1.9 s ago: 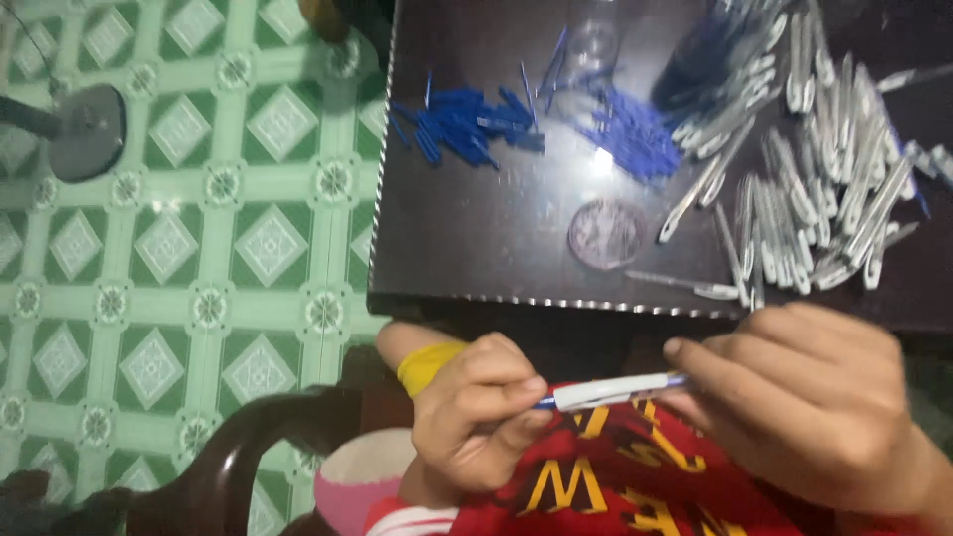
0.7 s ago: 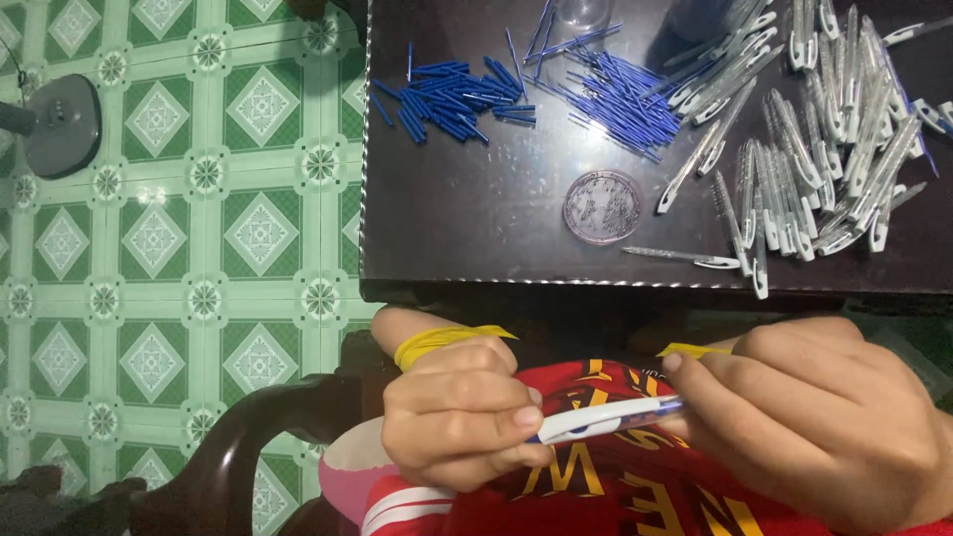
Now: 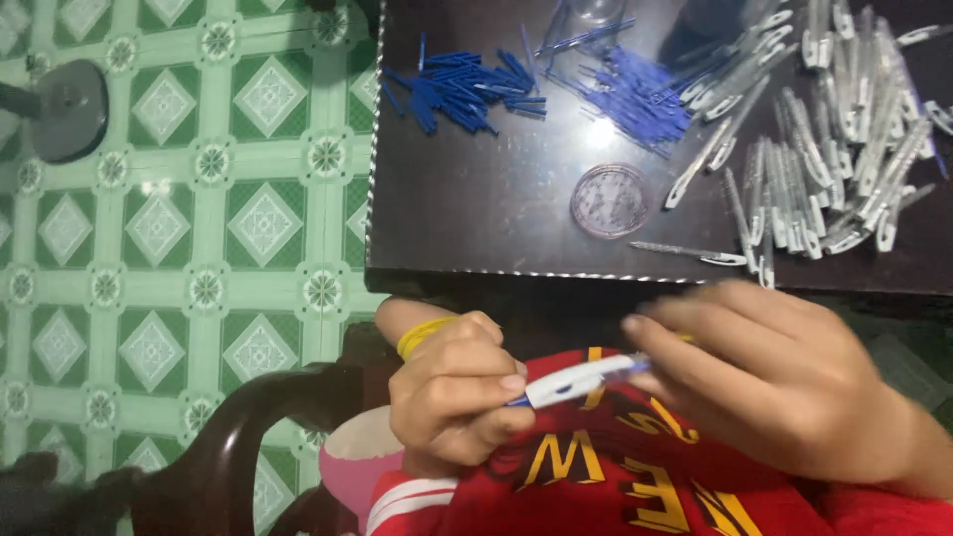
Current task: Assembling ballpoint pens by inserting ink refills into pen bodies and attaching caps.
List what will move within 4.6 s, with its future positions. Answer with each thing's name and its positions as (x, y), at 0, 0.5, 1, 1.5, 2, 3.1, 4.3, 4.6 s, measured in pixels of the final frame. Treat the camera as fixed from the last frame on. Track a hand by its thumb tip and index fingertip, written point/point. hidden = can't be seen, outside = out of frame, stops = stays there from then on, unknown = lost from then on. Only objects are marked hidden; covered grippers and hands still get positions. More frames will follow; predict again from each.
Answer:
assembled pen with white clip and blue end: (596, 377) (630, 251) outside outside outside hidden hidden hidden
clear pen body with white clip: (731, 134) (731, 134) (731, 134) (731, 134) (731, 134) (738, 129) (647, 202) (628, 197)
left hand: (536, 414)/(524, 385) (577, 240)/(572, 233) (519, 212)/(518, 212) (520, 210)/(520, 212) (520, 211)/(520, 213) (522, 211)/(523, 218) (602, 202)/(595, 202) (598, 205)/(594, 206)
right hand: (637, 377)/(638, 327) (653, 255)/(642, 211) outside outside outside (729, 140)/(744, 147) (669, 226)/(670, 200) (630, 208)/(626, 185)

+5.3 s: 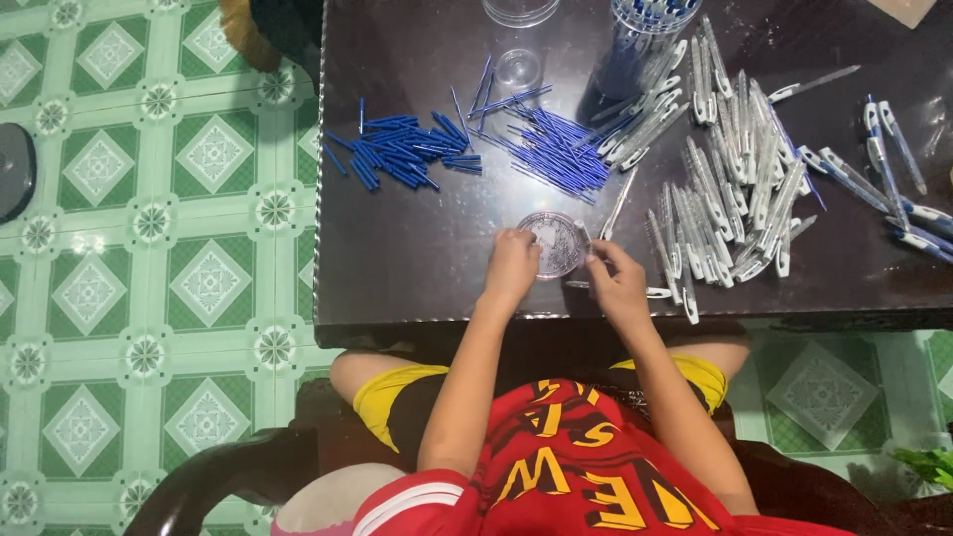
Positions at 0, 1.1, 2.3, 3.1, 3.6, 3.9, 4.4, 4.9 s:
clear pen body with white clip: (593, 253) (561, 272) (557, 279) (655, 276) (659, 283) (691, 368) (669, 397) (647, 390)
thin blue ink refill: hidden hidden hidden hidden (541, 164) (615, 281) (607, 318) (598, 286)
left hand: (539, 245)/(537, 240) (526, 238)/(520, 228) (550, 253)/(553, 251) (534, 185)/(540, 175) (540, 163)/(548, 159) (586, 241)/(594, 253) (581, 282)/(590, 304) (647, 361)/(638, 360)
right hand: (591, 255)/(586, 243) (563, 284)/(548, 243) (558, 276)/(552, 250) (647, 271)/(652, 245) (651, 284)/(652, 254) (677, 377)/(676, 337) (653, 404)/(655, 368) (643, 389)/(638, 345)

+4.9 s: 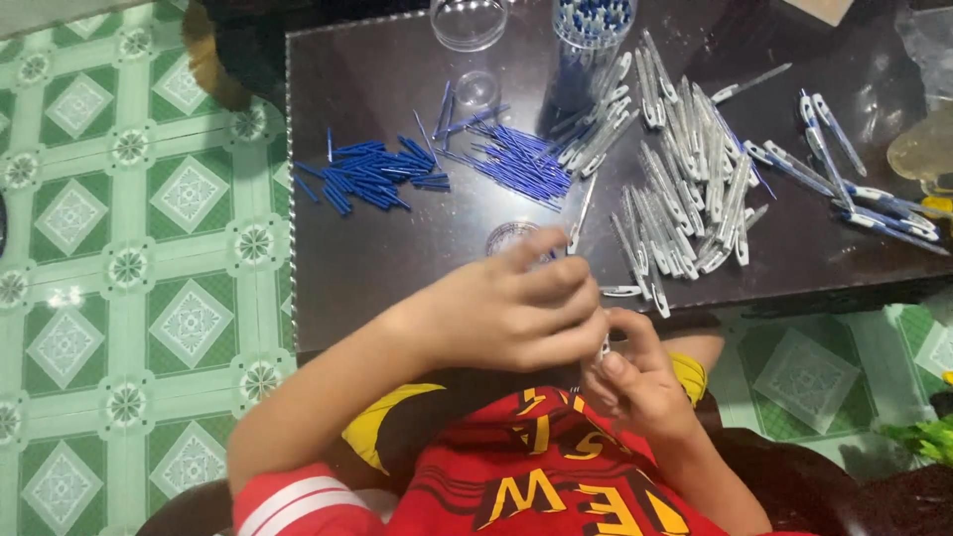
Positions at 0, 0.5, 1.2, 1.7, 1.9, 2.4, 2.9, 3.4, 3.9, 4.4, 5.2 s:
clear pen body with white clip: (603, 354) (571, 300) (566, 300) (544, 317) (531, 330) (531, 350) (526, 360) (534, 357) (540, 342) (541, 354) (546, 372)
thin blue ink refill: (555, 267) (554, 254) (553, 258) (522, 281) (502, 300) (499, 319) (493, 333) hidden hidden hidden hidden
blue tubular pen cap: hidden hidden (389, 203) (418, 222) (425, 271) (438, 300) (441, 308) (495, 322) hidden hidden hidden
left hand: (596, 323)/(589, 325) (372, 192)/(364, 188) (407, 204)/(391, 212) (415, 235)/(411, 231) (405, 277)/(407, 270) (405, 301)/(417, 293) (408, 293)/(428, 295) (481, 307)/(497, 296) (520, 324)/(546, 309) (513, 325)/(550, 313) (520, 339)/(549, 328)
right hand: (608, 362)/(600, 321) (581, 306)/(572, 272) (576, 305)/(566, 273) (552, 320)/(538, 292) (540, 336)/(519, 314) (544, 353)/(519, 333) (539, 365)/(511, 345) (549, 364)/(524, 334) (550, 353)/(538, 325) (560, 360)/(527, 340) (563, 381)/(536, 354)

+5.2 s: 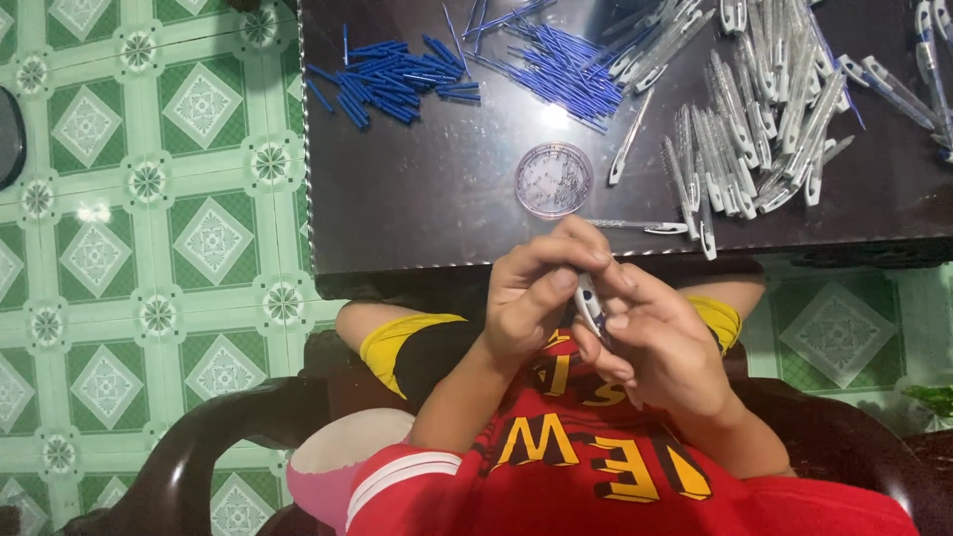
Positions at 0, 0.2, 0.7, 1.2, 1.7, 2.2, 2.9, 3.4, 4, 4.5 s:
clear pen body with white clip: (594, 313) (591, 313) (579, 313) (670, 33) outside hidden hidden hidden hidden hidden
clear pen body with white clip: hidden hidden hidden hidden hidden hidden hidden hidden (713, 162) (632, 206)
left hand: (570, 275)/(605, 264) (565, 270)/(603, 266) (546, 271)/(584, 275) (492, 165)/(478, 133) (474, 181)/(473, 179) (474, 174)/(474, 175) (473, 177)/(474, 178) (525, 157)/(521, 153) (558, 182)/(557, 178) (545, 192)/(547, 180)
right hand: (611, 323)/(582, 293) (612, 323)/(582, 292) (599, 319)/(558, 283) (657, 35)/(682, 3) outside outside (729, 79)/(769, 75) (731, 75)/(751, 78) (745, 154)/(788, 123) (657, 219)/(659, 211)

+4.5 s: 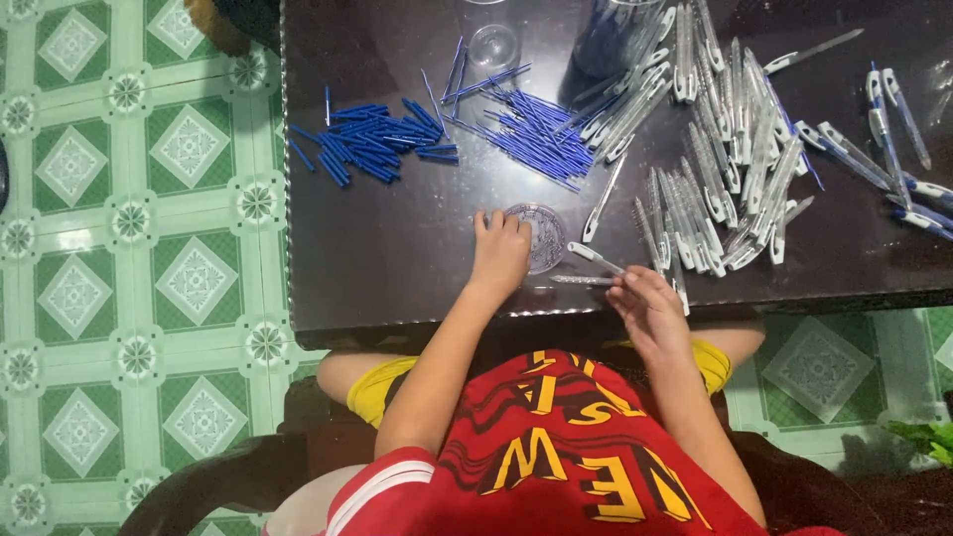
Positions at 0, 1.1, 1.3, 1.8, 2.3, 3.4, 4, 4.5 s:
clear pen body with white clip: (608, 264) (542, 258) (529, 273) (508, 317) (499, 322) (513, 338) (560, 304) (539, 300)
thin blue ink refill: hidden hidden hidden hidden hidden (576, 226) (653, 238) (575, 253)
left hand: (523, 247)/(525, 236) (519, 235)/(527, 229) (496, 235)/(506, 230) (485, 260)/(495, 256) (484, 262)/(496, 261) (505, 279)/(523, 269) (562, 290)/(578, 279) (557, 293)/(565, 283)
right hand: (631, 277)/(634, 268) (568, 279)/(567, 273) (551, 298)/(538, 292) (555, 178)/(557, 169) (559, 165)/(556, 157) (614, 231)/(567, 236) (656, 232)/(620, 254) (557, 255)/(541, 264)

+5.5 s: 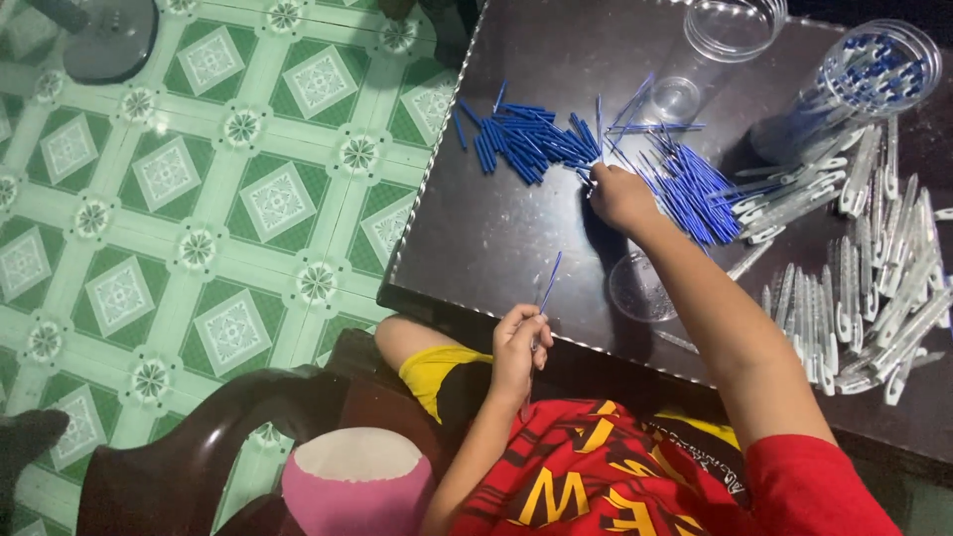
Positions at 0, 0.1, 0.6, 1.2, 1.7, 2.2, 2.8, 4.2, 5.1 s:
clear pen body with white clip: (533, 342) (532, 345) (551, 334) (581, 353) (603, 357) (619, 365) (625, 368) (734, 431) (943, 93)
thin blue ink refill: (549, 283) (550, 284) (591, 291) (642, 322) (665, 328) (672, 340) hidden hidden hidden
blue tubular pen cap: (585, 177) (585, 192) (659, 258) (755, 313) (764, 298) (746, 293) (668, 327) (805, 405) hidden
left hand: (541, 316)/(545, 318) (541, 314)/(545, 316) (567, 323)/(574, 327) (604, 343)/(611, 350) (627, 348)/(634, 352) (647, 362)/(653, 365) (630, 352)/(656, 341) (679, 459)/(709, 443) (573, 275)/(563, 261)
right hand: (597, 196)/(594, 180) (588, 207)/(587, 194) (644, 271)/(642, 257) (733, 317)/(720, 305) (742, 296)/(713, 294) (712, 299)/(760, 257) (680, 311)/(686, 274) (776, 432)/(820, 403) outside

